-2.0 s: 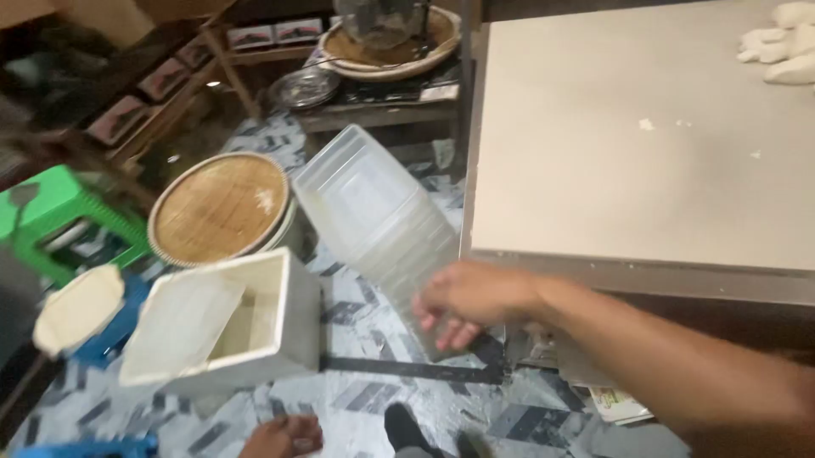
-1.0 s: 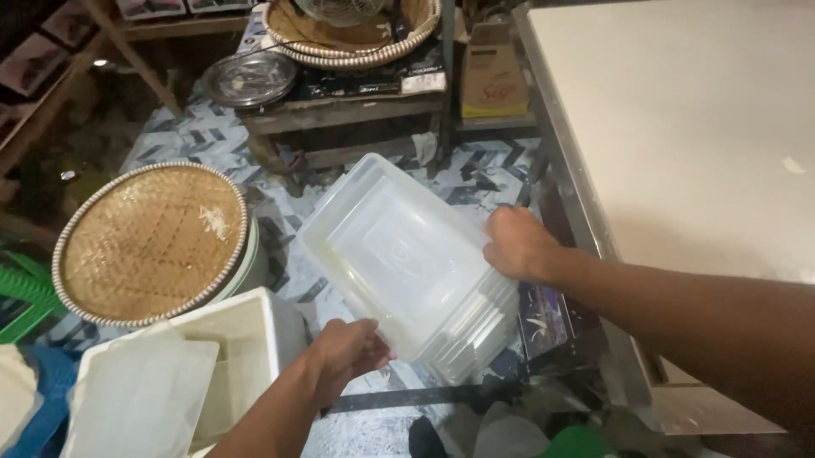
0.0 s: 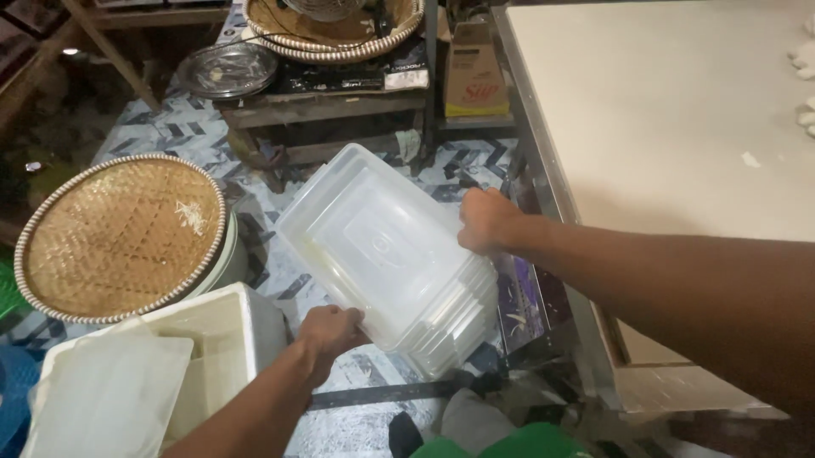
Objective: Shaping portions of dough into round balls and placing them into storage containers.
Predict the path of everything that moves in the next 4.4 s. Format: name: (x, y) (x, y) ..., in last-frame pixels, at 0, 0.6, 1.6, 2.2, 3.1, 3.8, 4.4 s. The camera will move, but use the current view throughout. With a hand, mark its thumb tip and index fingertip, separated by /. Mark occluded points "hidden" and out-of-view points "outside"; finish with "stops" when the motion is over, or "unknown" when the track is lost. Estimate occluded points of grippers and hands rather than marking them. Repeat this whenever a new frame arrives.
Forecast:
clear plastic container: (376, 244) (370, 243) (361, 245) (365, 240) (717, 154) (771, 95) (771, 95)
dough piece: (806, 117) (806, 117) (806, 117) (806, 117) (806, 117) (751, 146) (658, 212)
left hand: (358, 311)/(362, 319) (357, 311)/(368, 325) (353, 322)/(350, 324) (345, 309)/(355, 320) (571, 174)/(533, 183) (574, 86)/(534, 103) (783, 169)/(766, 209)
right hand: (474, 236)/(472, 230) (466, 240)/(471, 227) (447, 241)/(464, 227) (432, 238)/(444, 252) (791, 215)/(742, 229) outside outside/(804, 205)

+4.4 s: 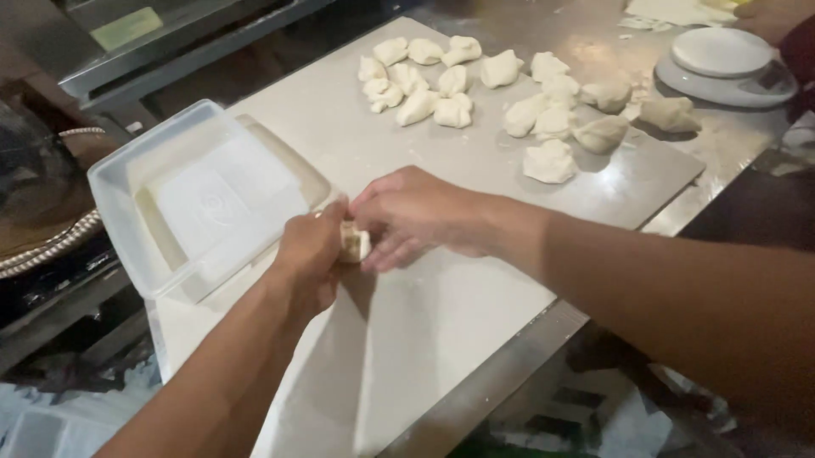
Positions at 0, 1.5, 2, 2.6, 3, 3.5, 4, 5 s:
dough piece: (354, 243) (312, 273) (300, 287) (285, 304) (276, 308) (263, 312) (261, 313) (256, 315)
dough piece: (453, 111) (404, 220) (432, 299) (437, 235) (440, 234) (443, 232) (443, 229) (443, 222)
left hand: (341, 201)/(363, 228) (320, 269)/(307, 275) (336, 389)/(328, 347) (302, 303)/(287, 290) (380, 306)/(377, 294) (280, 305)/(266, 297) (335, 273)/(325, 256) (279, 310)/(257, 304)
right hand: (354, 217)/(353, 227) (388, 225)/(399, 169) (433, 323)/(433, 278) (422, 248)/(430, 188) (386, 312)/(384, 258) (429, 249)/(425, 199) (366, 277)/(351, 230) (430, 236)/(430, 177)

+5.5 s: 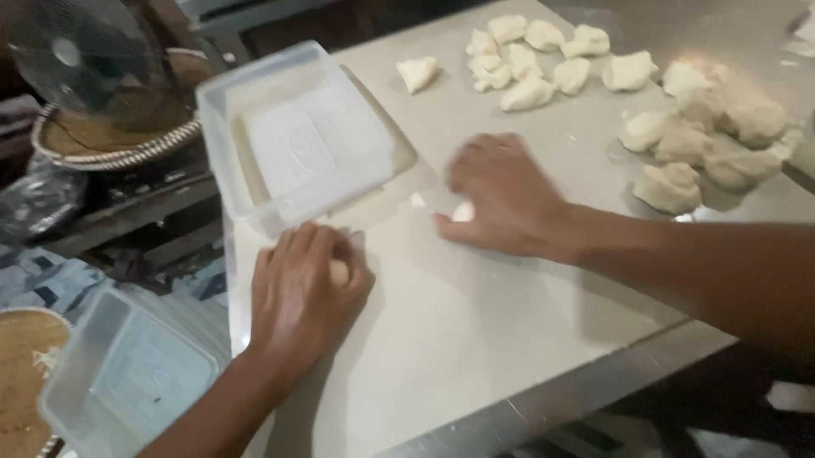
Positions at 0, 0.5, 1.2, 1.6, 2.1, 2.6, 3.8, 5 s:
dough piece: (337, 271) (255, 212) hidden hidden (267, 210) stops
dough piece: (463, 212) (390, 130) (339, 172) (352, 173) (366, 169) stops
dough piece: (526, 94) (526, 94) (526, 94) (526, 94) (496, 85) hidden (315, 328) (331, 355)
dough piece: hidden hidden (431, 53) (431, 53) (431, 53) (434, 51) (530, 217) (525, 397)
left hand: (358, 269)/(348, 255) (278, 208)/(239, 193) (295, 174)/(298, 165) (312, 175)/(312, 174) (425, 214)/(421, 192) (450, 200)/(446, 183) (334, 319)/(345, 293) (345, 356)/(343, 327)
right hand: (437, 225)/(447, 190) (379, 153)/(387, 117) (342, 175)/(340, 168) (361, 167)/(355, 166) (492, 106)/(507, 74) (435, 64)/(455, 44) (490, 218)/(487, 208) (491, 334)/(503, 270)

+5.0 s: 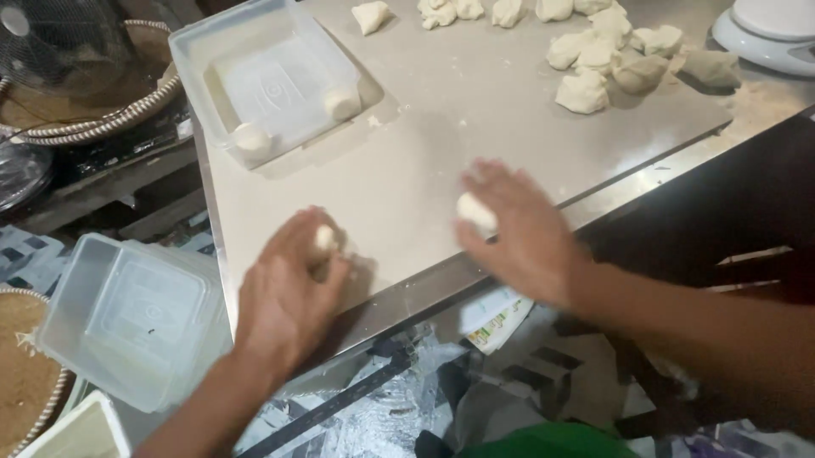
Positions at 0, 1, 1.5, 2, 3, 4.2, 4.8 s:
dough piece: (325, 238) (287, 210) (298, 216) (308, 222) hidden (320, 178) (293, 186)
dough piece: (476, 212) (508, 146) (420, 173) (523, 146) (483, 185) (465, 115) (466, 117)
left hand: (337, 255)/(333, 238) (308, 219)/(288, 204) (378, 164)/(374, 159) (322, 236)/(304, 211) (377, 249)/(376, 239) (346, 179)/(323, 179) (321, 181)/(283, 183)
right hand: (460, 225)/(468, 176) (506, 169)/(512, 134) (398, 184)/(416, 126) (506, 178)/(509, 131) (475, 205)/(463, 175) (447, 129)/(460, 105) (451, 130)/(469, 99)

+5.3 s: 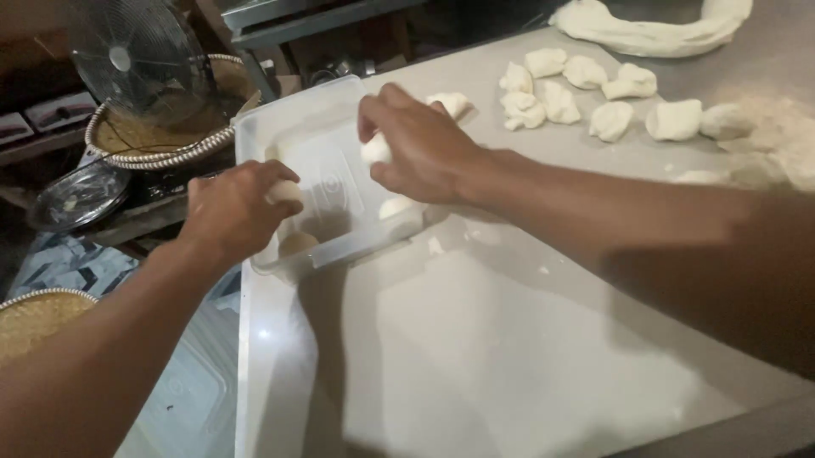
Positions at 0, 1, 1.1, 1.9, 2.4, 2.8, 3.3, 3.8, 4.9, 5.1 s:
dough piece: (285, 193) (381, 206) stops
dough piece: (704, 244) (704, 244) (704, 244) (678, 247) (686, 266) (503, 203) (391, 246) (307, 384) (301, 393) (297, 375)
dough piece: (690, 178) (690, 178) (690, 178) (690, 178) (690, 178) (658, 147) (618, 107) (542, 329) (558, 333) (503, 323)
left hand: (296, 204)/(289, 181) (364, 219)/(393, 228) (375, 213)/(400, 218) (598, 231)/(606, 259) (679, 242)/(675, 287) (536, 197)/(543, 221) (414, 251)/(401, 258) (350, 397)/(316, 336) (319, 414)/(323, 362) (419, 377)/(439, 343)
right hand: (384, 171)/(372, 138) (408, 195)/(440, 235) (431, 191)/(439, 227) (682, 261)/(708, 239) (720, 290)/(707, 273) (663, 197)/(686, 150) (630, 86)/(645, 117) (536, 355)/(542, 329) (550, 350)/(573, 299) (432, 368)/(449, 311)

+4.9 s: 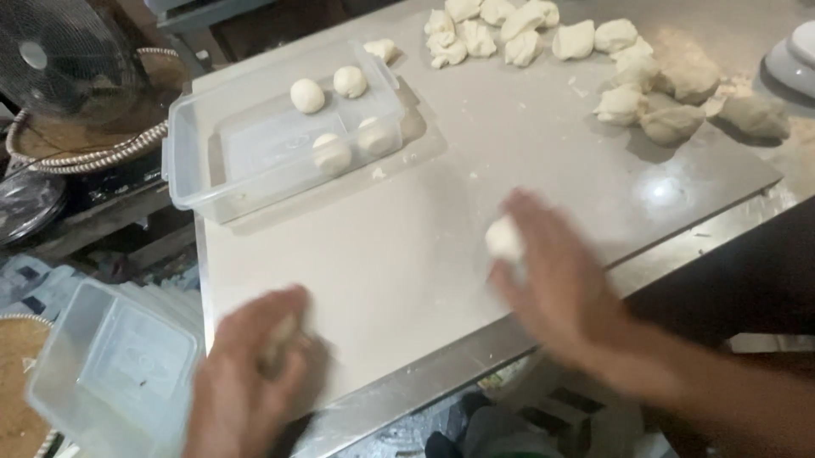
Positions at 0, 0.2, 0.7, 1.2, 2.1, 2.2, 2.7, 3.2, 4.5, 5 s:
dough piece: (280, 336) (273, 318) (255, 276) hidden hidden hidden (346, 316) (275, 298) (233, 195) (233, 195)
dough piece: (504, 239) (455, 235) (497, 199) hidden hidden hidden hidden (473, 217) (229, 132) (229, 132)
dough piece: (446, 50) (446, 50) (446, 50) (446, 50) (446, 50) (446, 50) (446, 50) (446, 50) (431, 46) (443, 98)
left hand: (300, 348)/(296, 302) (386, 294)/(400, 262) (286, 277)/(265, 266) (404, 266)/(403, 253) (370, 262)/(357, 251) (351, 242)/(335, 238) (361, 321)/(357, 305) (289, 305)/(280, 282) (383, 196)/(379, 198) (448, 104)/(441, 134)
right hand: (497, 250)/(514, 209) (397, 285)/(406, 234) (480, 217)/(486, 162) (423, 264)/(406, 214) (387, 281)/(374, 230) (390, 237)/(377, 196) (412, 309)/(402, 263) (442, 241)/(449, 220) (435, 66)/(454, 33) (460, 85)/(455, 111)

